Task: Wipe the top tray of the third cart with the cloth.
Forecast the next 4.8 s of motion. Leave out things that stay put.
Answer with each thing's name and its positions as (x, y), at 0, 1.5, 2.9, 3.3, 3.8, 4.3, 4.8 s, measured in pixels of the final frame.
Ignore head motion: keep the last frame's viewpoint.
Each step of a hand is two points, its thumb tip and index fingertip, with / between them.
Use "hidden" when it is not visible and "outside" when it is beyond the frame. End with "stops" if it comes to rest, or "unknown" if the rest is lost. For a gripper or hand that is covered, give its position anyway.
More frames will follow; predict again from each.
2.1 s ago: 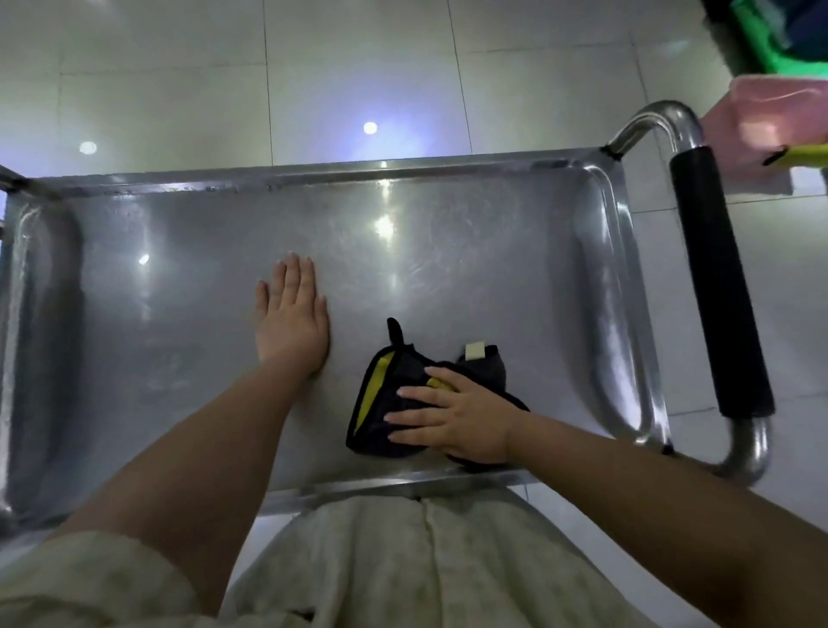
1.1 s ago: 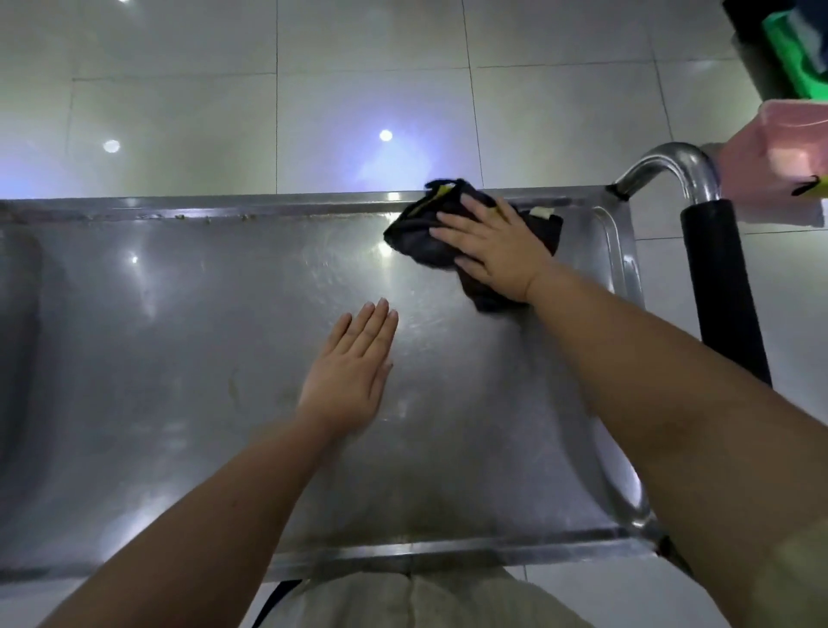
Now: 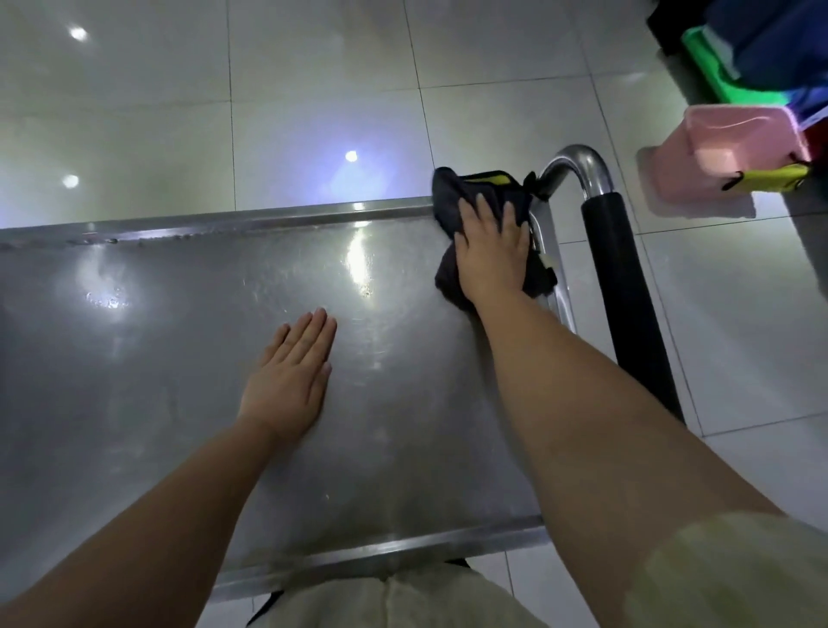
dark gray and yellow cloth: (489, 236) (461, 454) (112, 486) (279, 419) (139, 358) (306, 294) (201, 265)
left hand: (324, 360)/(325, 320) (261, 447)/(267, 413) (37, 457)/(41, 410) (64, 388)/(73, 356) (66, 383)/(66, 350) (75, 354)/(77, 325) (79, 337)/(82, 309)
right hand: (460, 233)/(466, 202) (426, 449)/(445, 413) (77, 500)/(86, 451) (249, 415)/(267, 378) (98, 386)/(103, 351) (276, 289)/(285, 258) (166, 267)/(167, 233)

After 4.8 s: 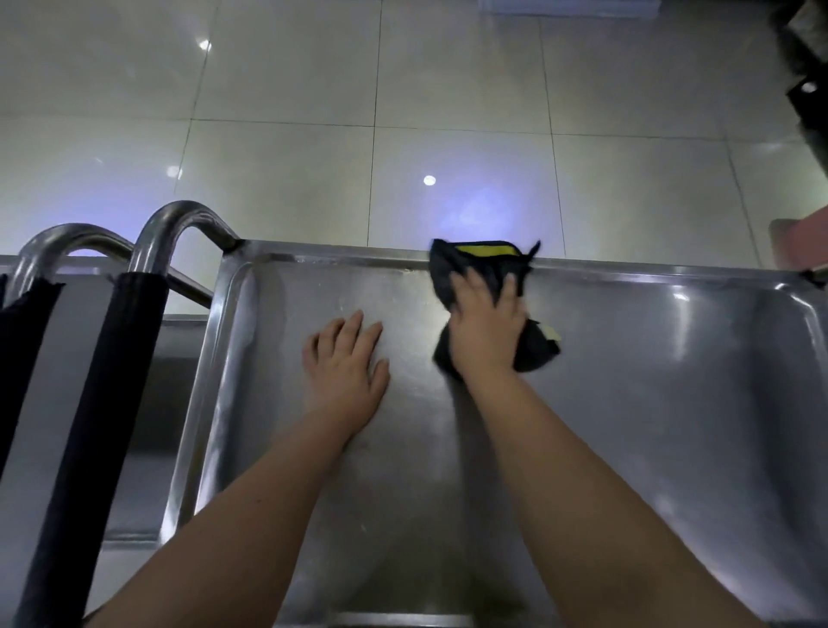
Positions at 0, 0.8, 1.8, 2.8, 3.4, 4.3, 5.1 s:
dark gray and yellow cloth: (489, 308) (589, 333) (285, 321) (287, 376) (274, 351) (266, 504) (446, 587)
left hand: (382, 362)/(371, 333) (363, 366)/(363, 333) (226, 381)/(227, 351) (337, 357)/(317, 309) (346, 368)/(313, 298) (315, 521)/(306, 457) (507, 620)/(490, 544)
right hand: (457, 306)/(457, 274) (561, 319)/(571, 294) (267, 342)/(245, 320) (398, 402)/(402, 364) (397, 399)/(403, 356) (459, 515)/(474, 457) (568, 524)/(557, 477)

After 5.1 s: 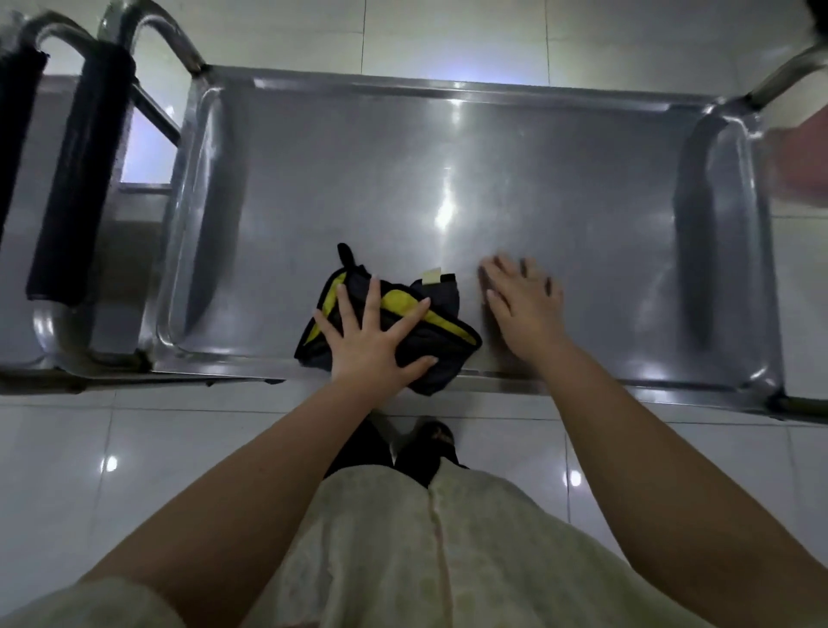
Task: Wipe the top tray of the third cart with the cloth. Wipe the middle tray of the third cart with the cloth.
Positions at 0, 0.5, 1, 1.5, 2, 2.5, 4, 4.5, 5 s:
dark gray and yellow cloth: (386, 326) (501, 332) (575, 311) (380, 331) (240, 344) (369, 366) (597, 370) (604, 363) (607, 349)
left hand: (436, 353)/(423, 294) (549, 360)/(542, 309) (356, 319)/(348, 283) (265, 313)/(262, 278) (164, 319)/(172, 288) (312, 345)/(309, 304) (507, 357)/(505, 336) (544, 337)/(546, 320) (519, 322)/(519, 301)
right hand: (494, 287)/(488, 255) (537, 297)/(530, 268) (546, 320)/(548, 287) (340, 347)/(347, 317) (205, 405)/(190, 372) (362, 416)/(324, 380) (596, 372)/(597, 343) (588, 360)/(598, 337) (589, 342)/(608, 319)

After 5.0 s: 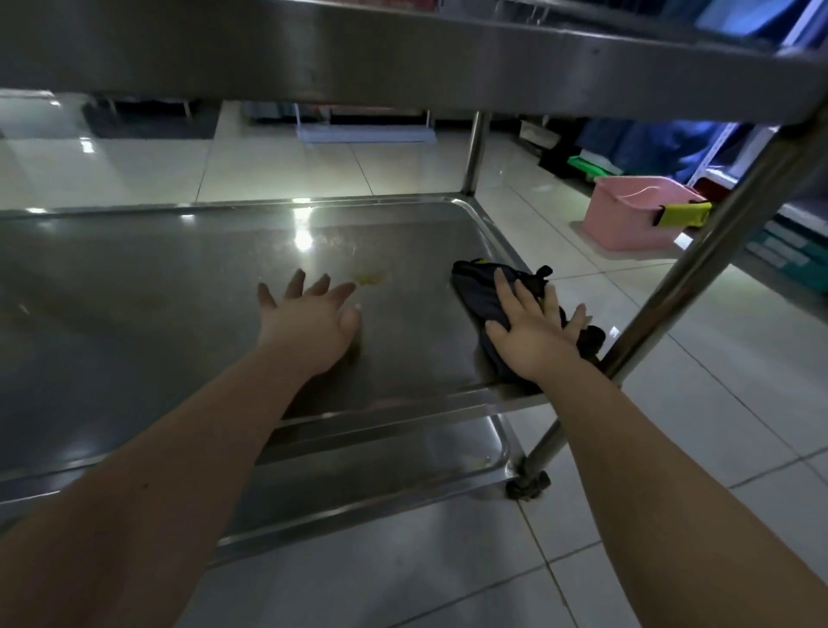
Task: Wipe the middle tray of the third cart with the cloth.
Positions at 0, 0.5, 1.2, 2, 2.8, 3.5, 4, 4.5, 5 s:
dark gray and yellow cloth: (520, 321) (515, 321) (514, 306) (393, 273) (365, 275) (505, 314) (483, 323) (532, 323) (330, 363)
left hand: (356, 301)/(352, 279) (312, 294)/(320, 286) (302, 288)/(305, 288) (305, 260)/(304, 242) (303, 260)/(299, 233) (206, 366)/(204, 321) (204, 371)/(215, 327) (295, 356)/(296, 316) (245, 348)/(249, 309)
right hand: (489, 318)/(497, 275) (479, 311)/(476, 276) (482, 295)/(481, 268) (365, 264)/(359, 239) (335, 267)/(329, 241) (479, 307)/(473, 279) (450, 317)/(445, 286) (506, 318)/(500, 290) (285, 362)/(284, 321)

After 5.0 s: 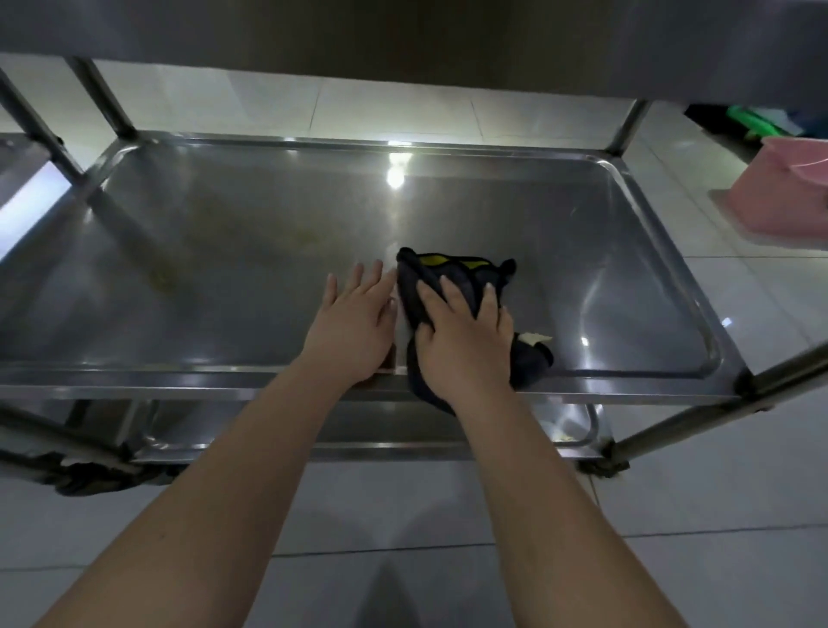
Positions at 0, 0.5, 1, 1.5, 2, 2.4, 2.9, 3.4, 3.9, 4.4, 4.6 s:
dark gray and yellow cloth: (463, 324) (370, 328) (493, 303) (405, 286) (500, 245) (352, 248) (502, 215) (325, 208) (346, 284) (339, 296) (337, 298)
left hand: (389, 297)/(393, 259) (296, 306)/(298, 263) (298, 305)/(295, 265) (297, 288)/(289, 255) (310, 274)/(311, 244) (297, 273)/(301, 240) (304, 243)/(294, 214) (283, 240)/(286, 217) (271, 234)/(269, 202) (138, 292)/(127, 257) (88, 307)/(84, 277)
right hand: (424, 316)/(424, 276) (331, 319)/(325, 277) (456, 289)/(464, 253) (371, 273)/(371, 241) (466, 227)/(471, 205) (323, 242)/(317, 213) (475, 197)/(479, 176) (292, 206)/(285, 180) (306, 276)/(300, 240) (293, 293)/(294, 259) (294, 294)/(295, 257)

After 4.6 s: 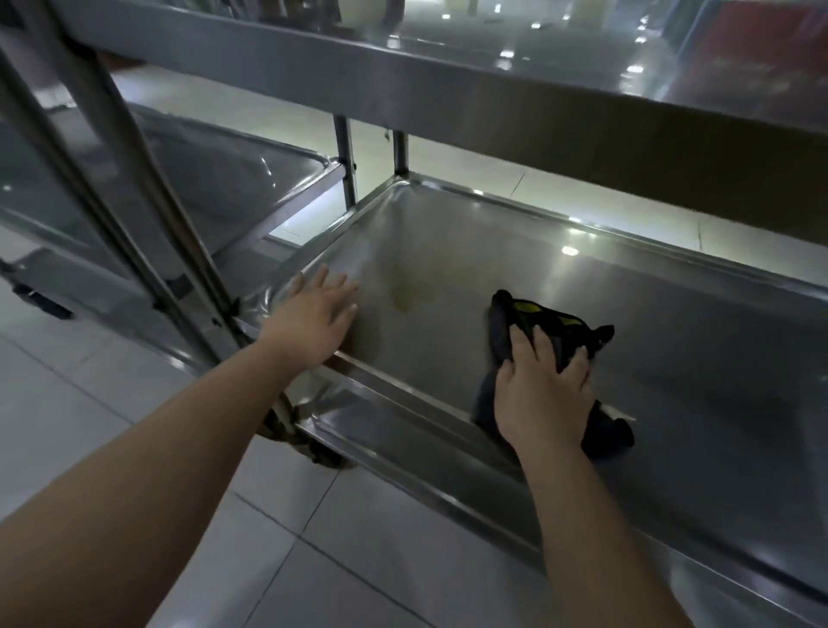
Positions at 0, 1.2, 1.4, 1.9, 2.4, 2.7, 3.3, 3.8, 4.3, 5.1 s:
dark gray and yellow cloth: (549, 375) (328, 294) (391, 318) (580, 389) (383, 270) (454, 297) (431, 263) (459, 276) (405, 258) (387, 354)
left hand: (353, 302)/(355, 278) (289, 231)/(310, 214) (306, 261)/(320, 242) (311, 295)/(308, 305) (309, 328)/(310, 323) (285, 338)/(299, 324) (291, 330)/(296, 331) (290, 328)/(298, 331) (292, 331)/(297, 334) (331, 327)/(352, 320)
right hand: (512, 356)/(520, 321) (282, 288)/(311, 243) (363, 302)/(378, 270) (557, 348)/(576, 328) (356, 260)/(359, 240) (427, 282)/(442, 264) (406, 247)/(409, 232) (437, 258)/(441, 241) (381, 244)/(379, 223) (353, 356)/(348, 339)

